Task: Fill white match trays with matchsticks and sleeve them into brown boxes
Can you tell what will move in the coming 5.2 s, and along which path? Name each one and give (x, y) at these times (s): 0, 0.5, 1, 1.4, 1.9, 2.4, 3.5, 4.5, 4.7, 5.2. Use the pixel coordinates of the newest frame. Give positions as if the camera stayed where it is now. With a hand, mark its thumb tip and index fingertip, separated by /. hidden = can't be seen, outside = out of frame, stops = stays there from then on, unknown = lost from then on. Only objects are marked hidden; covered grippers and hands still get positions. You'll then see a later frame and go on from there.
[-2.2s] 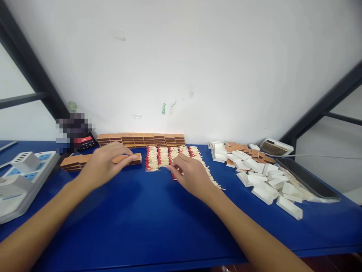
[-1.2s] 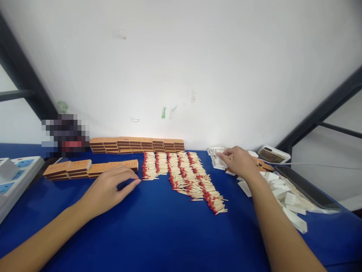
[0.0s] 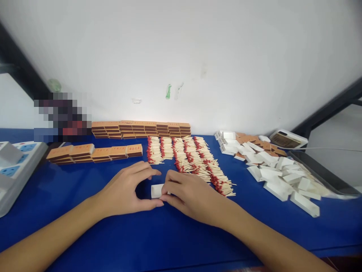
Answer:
white match tray: (159, 191) (162, 190) (163, 188) (162, 187) (162, 187) (163, 190) (164, 187) (163, 183) stops
bunch of red-tipped matchsticks: hidden (227, 191) (229, 194) (228, 192) (227, 195) (219, 198) (164, 186) stops
left hand: (161, 201)/(161, 176) (159, 198)/(158, 187) (160, 199)/(158, 185) (160, 198)/(157, 184) (160, 200)/(157, 184) (161, 201)/(158, 185) (160, 196)/(156, 181) (157, 192)/(159, 181) stops
right hand: (163, 198)/(164, 199) (221, 159)/(222, 163) (229, 197)/(227, 195) (229, 197)/(231, 197) (226, 199)/(235, 204) (219, 197)/(224, 204) (169, 186)/(169, 183) (174, 182)/(173, 186) (171, 183)/(170, 187) (172, 180)/(172, 183)

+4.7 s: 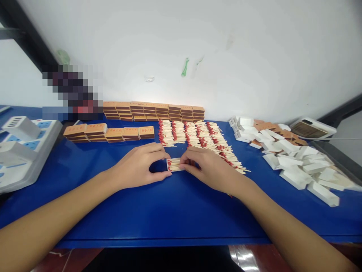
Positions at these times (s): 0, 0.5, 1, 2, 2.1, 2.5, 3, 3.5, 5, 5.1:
right hand: (183, 164)/(182, 168) (185, 161)/(184, 165) (181, 163)/(180, 167) (178, 166)/(180, 168) (176, 166)/(181, 169) (177, 166)/(181, 168) (177, 166)/(179, 168) (229, 177)/(233, 179) (223, 186)/(226, 191) (223, 185)/(225, 190)

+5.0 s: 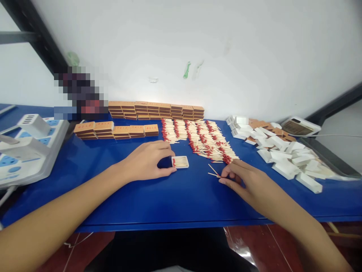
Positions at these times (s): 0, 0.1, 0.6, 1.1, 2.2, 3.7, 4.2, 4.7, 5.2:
small bunch of red-tipped matchsticks: (218, 176) (219, 177) (220, 178) (219, 169) (183, 157) hidden hidden hidden hidden
red-tipped matchstick: hidden hidden hidden (215, 175) (215, 175) (215, 170) (202, 159) hidden hidden
right hand: (222, 177)/(225, 181) (222, 176)/(224, 181) (223, 176)/(225, 182) (222, 167)/(224, 171) (183, 156)/(183, 156) (217, 165)/(213, 170) (206, 159)/(207, 163) (240, 165)/(240, 167) (238, 175)/(238, 175)

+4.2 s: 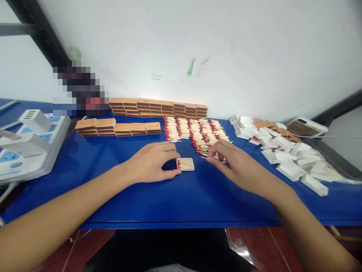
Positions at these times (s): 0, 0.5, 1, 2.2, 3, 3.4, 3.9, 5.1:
small bunch of red-tipped matchsticks: hidden (238, 174) (236, 174) (202, 163) (185, 162) (185, 163) (185, 163) hidden
right hand: (209, 158)/(210, 162) (244, 165)/(244, 167) (241, 176)/(241, 176) (206, 163)/(207, 167) (188, 163)/(188, 164) (192, 162)/(192, 165) (191, 162)/(193, 166) (200, 161)/(202, 164)

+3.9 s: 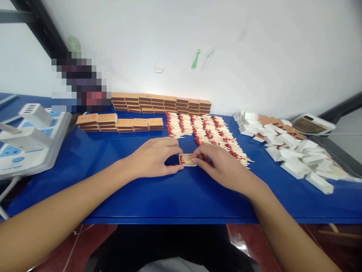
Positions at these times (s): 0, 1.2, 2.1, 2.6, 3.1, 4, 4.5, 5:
white match tray: (188, 159) (187, 157) (185, 155) (184, 152) (184, 153) stops
small bunch of red-tipped matchsticks: hidden hidden hidden hidden (243, 165) (243, 165) (242, 167) (211, 152)
left hand: (183, 166)/(181, 158) (182, 163)/(181, 155) (181, 161)/(180, 154) stops
right hand: (195, 158)/(196, 163) (204, 157)/(206, 161) (192, 154)/(191, 157) (221, 131)/(222, 139) (230, 144)/(232, 149) (246, 167)/(244, 167) (246, 168)/(246, 171) (214, 153)/(216, 156)

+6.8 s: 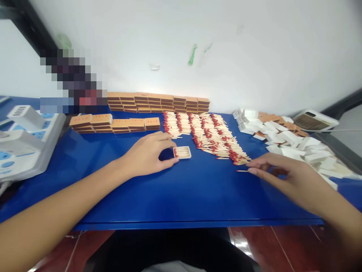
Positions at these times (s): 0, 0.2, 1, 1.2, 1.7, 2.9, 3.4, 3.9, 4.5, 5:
white match tray: (182, 153) (183, 154) (184, 152) (181, 144) (184, 153) (184, 153) (181, 152) (181, 151) (181, 151) (182, 154)
small bunch of red-tipped matchsticks: hidden hidden hidden (242, 160) (241, 159) (220, 148) (181, 150) stops
right hand: (249, 169)/(247, 169) (248, 171)/(249, 174) (213, 131)/(211, 135) (225, 119)/(224, 123) (250, 155)/(251, 154) (221, 144)/(223, 149) (187, 151)/(186, 153) (192, 150)/(189, 152) (188, 149)/(187, 153) (186, 151)/(185, 154)

